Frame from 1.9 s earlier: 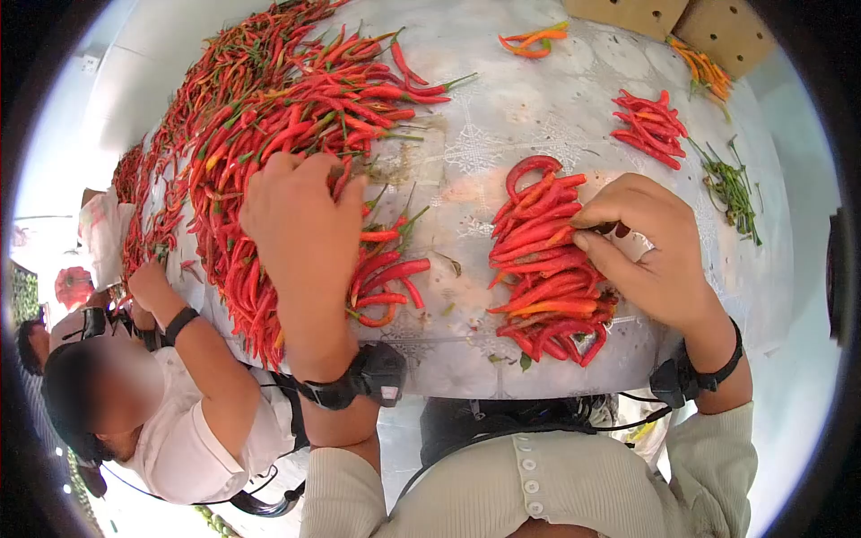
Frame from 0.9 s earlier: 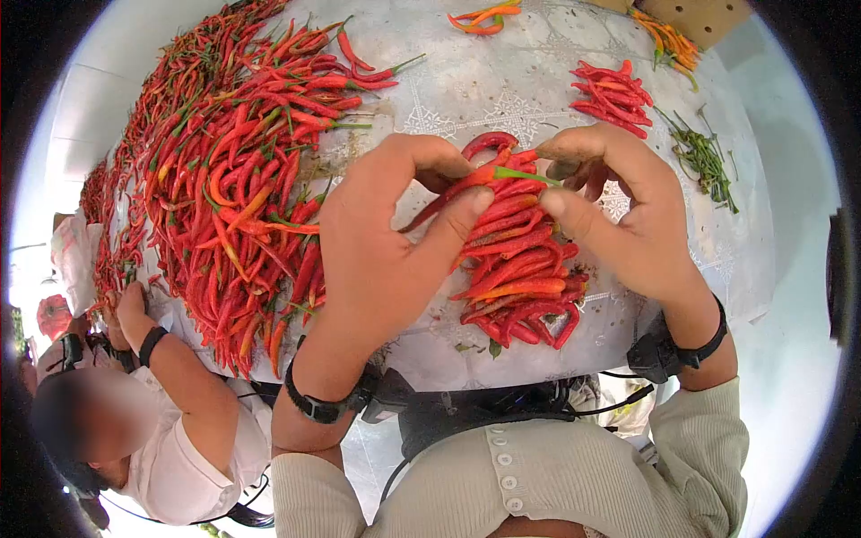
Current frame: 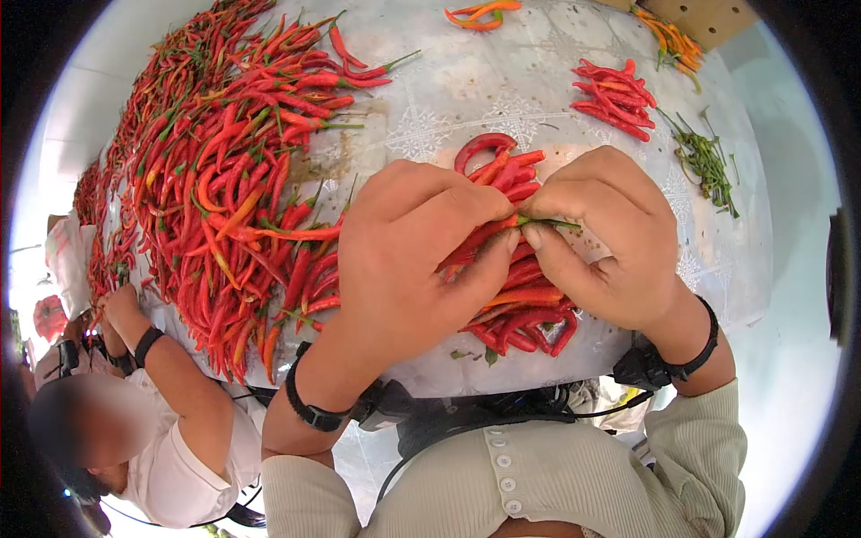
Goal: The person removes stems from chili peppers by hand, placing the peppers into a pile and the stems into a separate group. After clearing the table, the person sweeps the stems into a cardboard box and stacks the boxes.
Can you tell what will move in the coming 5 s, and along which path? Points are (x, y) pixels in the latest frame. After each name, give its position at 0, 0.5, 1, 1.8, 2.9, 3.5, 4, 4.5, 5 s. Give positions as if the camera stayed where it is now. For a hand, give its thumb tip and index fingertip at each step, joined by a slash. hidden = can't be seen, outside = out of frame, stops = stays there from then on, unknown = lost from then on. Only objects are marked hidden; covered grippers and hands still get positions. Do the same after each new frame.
slender orange-red chili pepper: (479, 235) (478, 253) (482, 250) (483, 196) (516, 159) (498, 155) stops
green chili stem: (541, 222) (551, 243) (577, 226) hidden hidden hidden hidden hidden hidden
left hand: (491, 234)/(496, 206) (502, 263)/(507, 232) (498, 263)/(504, 232) (483, 205)/(456, 156) (447, 192)/(434, 165) (443, 181)/(435, 169) (442, 175)/(433, 162) (316, 154)/(296, 133) (233, 223)/(215, 214)
right hand: (536, 230)/(537, 206) (552, 252)/(548, 236) (595, 229)/(567, 214) (601, 162)/(595, 114) (570, 168)/(564, 150) (545, 157)/(548, 143) (543, 152)/(546, 139) (559, 141)/(559, 125) (571, 144)/(570, 131)

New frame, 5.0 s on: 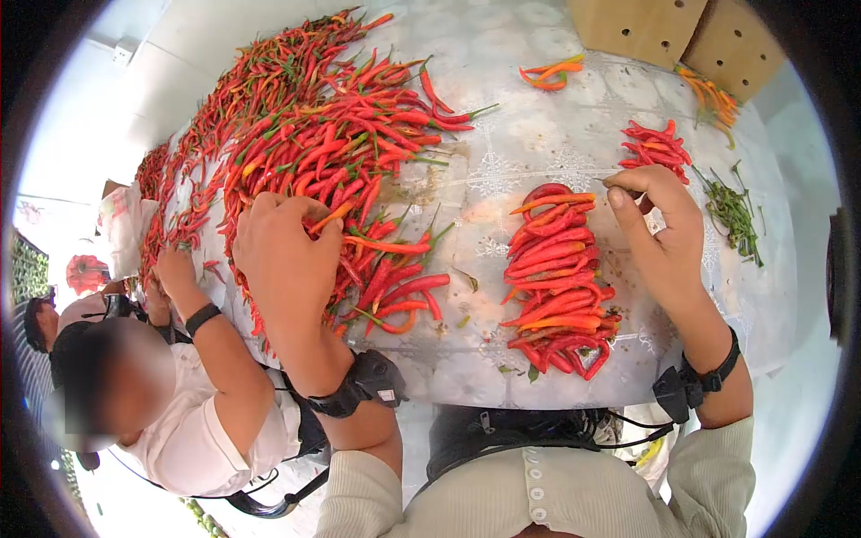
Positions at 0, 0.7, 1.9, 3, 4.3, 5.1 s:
orange chili pepper: (332, 217) (536, 240) (543, 280) (528, 238) (567, 213) (554, 209)
green chili stem: hidden (593, 236) (574, 281) (738, 146) hidden hidden
left hand: (327, 225)/(312, 213) (528, 259)/(526, 221) (547, 297)/(557, 262) (544, 258)/(542, 227) (537, 236)/(525, 193) (515, 222)/(513, 203)
right hand: (615, 196)/(615, 186) (591, 254)/(598, 227) (582, 285)/(584, 269) (747, 160)/(750, 154) (602, 220)/(600, 194) (587, 209)/(590, 191)

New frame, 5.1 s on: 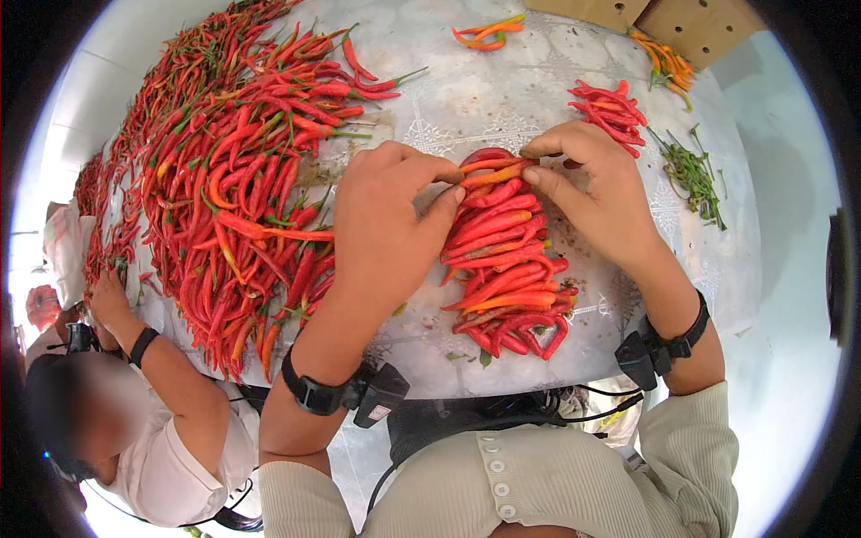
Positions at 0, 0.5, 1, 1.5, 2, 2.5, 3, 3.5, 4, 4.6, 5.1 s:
red-orange chili pepper: hidden hidden hidden hidden (496, 209) (491, 228) (503, 254) (476, 230) (460, 203) (480, 227) (497, 180)
green chili stem: hidden hidden hidden hidden (540, 190) (515, 225) (523, 251) (632, 142) hidden hidden hidden
left hand: (447, 194)/(444, 173) (327, 158)/(309, 141) (288, 195)/(269, 187) (290, 173)/(273, 169) (442, 231)/(452, 206) (474, 241)/(477, 210) (490, 267)/(493, 240) (475, 249)/(478, 217) (468, 222)/(468, 197) (486, 240)/(485, 208) (434, 202)/(427, 171)
right hand: (531, 175)/(533, 155) (555, 156)/(559, 133) (560, 164)/(564, 150) (563, 171)/(569, 155) (546, 202)/(548, 160) (522, 238)/(517, 207) (530, 255)/(531, 240) (636, 148)/(630, 141) (691, 144)/(696, 144) (508, 233)/(521, 212) (557, 176)/(555, 164)

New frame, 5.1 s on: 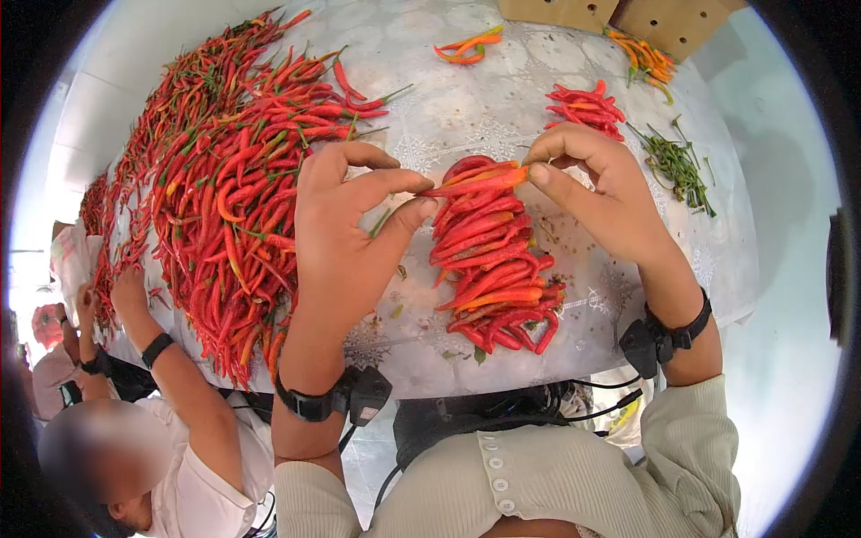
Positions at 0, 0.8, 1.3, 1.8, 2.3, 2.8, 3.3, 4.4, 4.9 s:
plump red chili pepper: (332, 161) (332, 161) (333, 162) (439, 194) (473, 223) (471, 235) (477, 241) (454, 196) (475, 193)
green chili stem: (350, 135) (350, 135) (352, 140) (483, 183) (515, 209) (501, 220) (505, 231) hidden hidden
left hand: (421, 209)/(412, 180) (434, 212)/(422, 189) (335, 168)/(319, 154) (437, 201)/(435, 179) (463, 225)/(465, 190) (484, 238)/(471, 207) (486, 247)/(483, 214) (468, 206)/(457, 181) (482, 214)/(474, 182)
right hand: (532, 175)/(531, 165) (529, 170)/(536, 154) (532, 172)/(537, 158) (517, 201)/(524, 151) (510, 228)/(511, 195) (514, 232)/(512, 201) (517, 237)/(519, 212) (679, 129)/(681, 121) (509, 213)/(511, 190)

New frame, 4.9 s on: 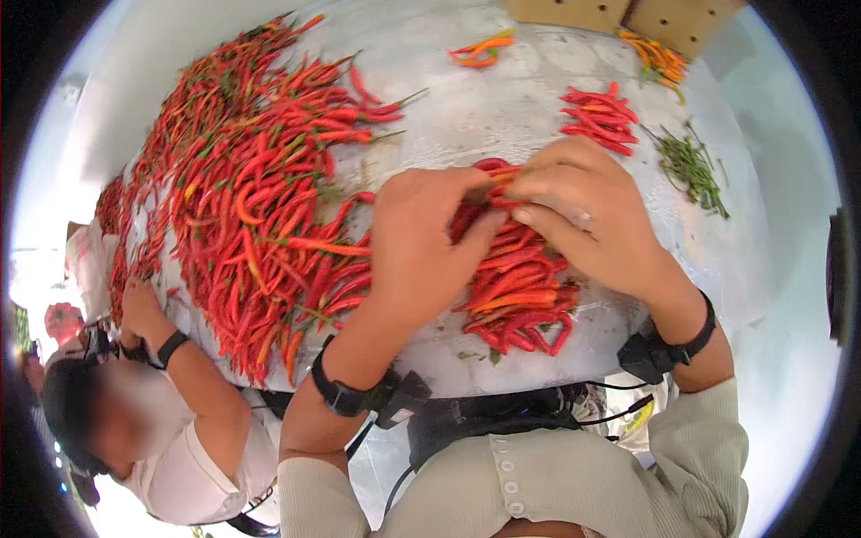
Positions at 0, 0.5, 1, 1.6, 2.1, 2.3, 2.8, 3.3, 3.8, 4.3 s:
curved dark red chili pepper: (350, 203) (350, 203) (364, 190) (490, 240) (486, 236) (485, 237) (491, 248) (482, 233) (472, 208) (488, 226)
green chili stem: hidden (384, 208) (394, 174) (523, 232) (515, 229) (514, 232) (526, 241) (557, 200) hidden hidden
left hand: (496, 217)/(488, 186) (341, 190)/(331, 170) (373, 190)/(365, 176) (495, 247)/(494, 225) (481, 244)/(483, 220) (483, 248)/(484, 222) (496, 266)/(493, 235) (484, 252)/(482, 219) (474, 218)/(465, 187) (493, 237)/(480, 204)
right hand: (522, 216)/(523, 193) (534, 204)/(535, 187) (535, 205)/(536, 188) (522, 250)/(523, 210) (526, 238)/(520, 211) (522, 239)/(520, 213) (528, 253)/(527, 231) (566, 199)/(555, 192) (688, 134)/(693, 134) (518, 239)/(511, 205)

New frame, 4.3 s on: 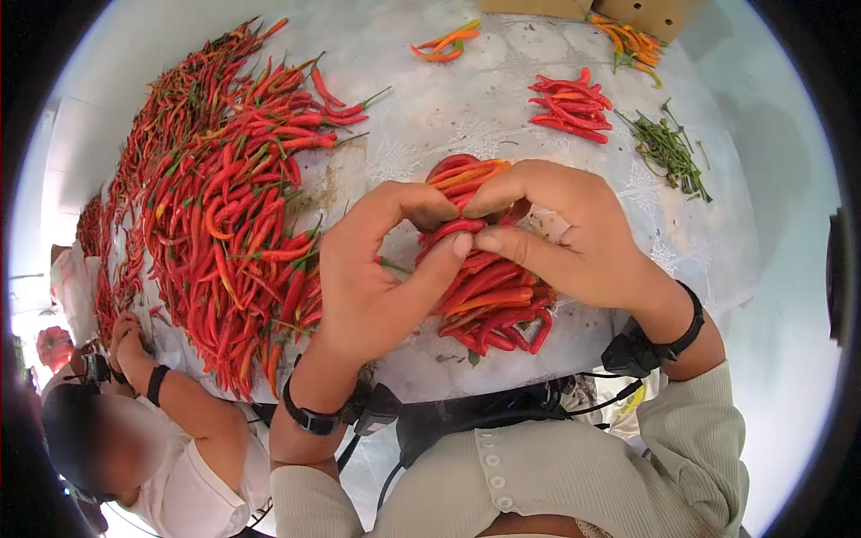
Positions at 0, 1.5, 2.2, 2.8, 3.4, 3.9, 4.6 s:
curved dark red chili pepper: (453, 229) (446, 196) stops
short red chili pepper: hidden (278, 255) (282, 175) (465, 229) (445, 245) (449, 256) (435, 196)
green chili stem: hidden hidden hidden (504, 210) (483, 233) (495, 251) hidden
left hand: (461, 239)/(445, 205) (266, 260)/(270, 239) (299, 202)/(278, 180) (451, 230)/(378, 151) (464, 254)/(451, 224) (472, 272)/(468, 241) (432, 218)/(431, 173)
right hand: (485, 240)/(476, 205) (518, 181)/(517, 167) (515, 196)/(518, 175) (505, 230)/(498, 204) (491, 242)/(491, 221) (505, 254)/(501, 235) (676, 113)/(680, 110)

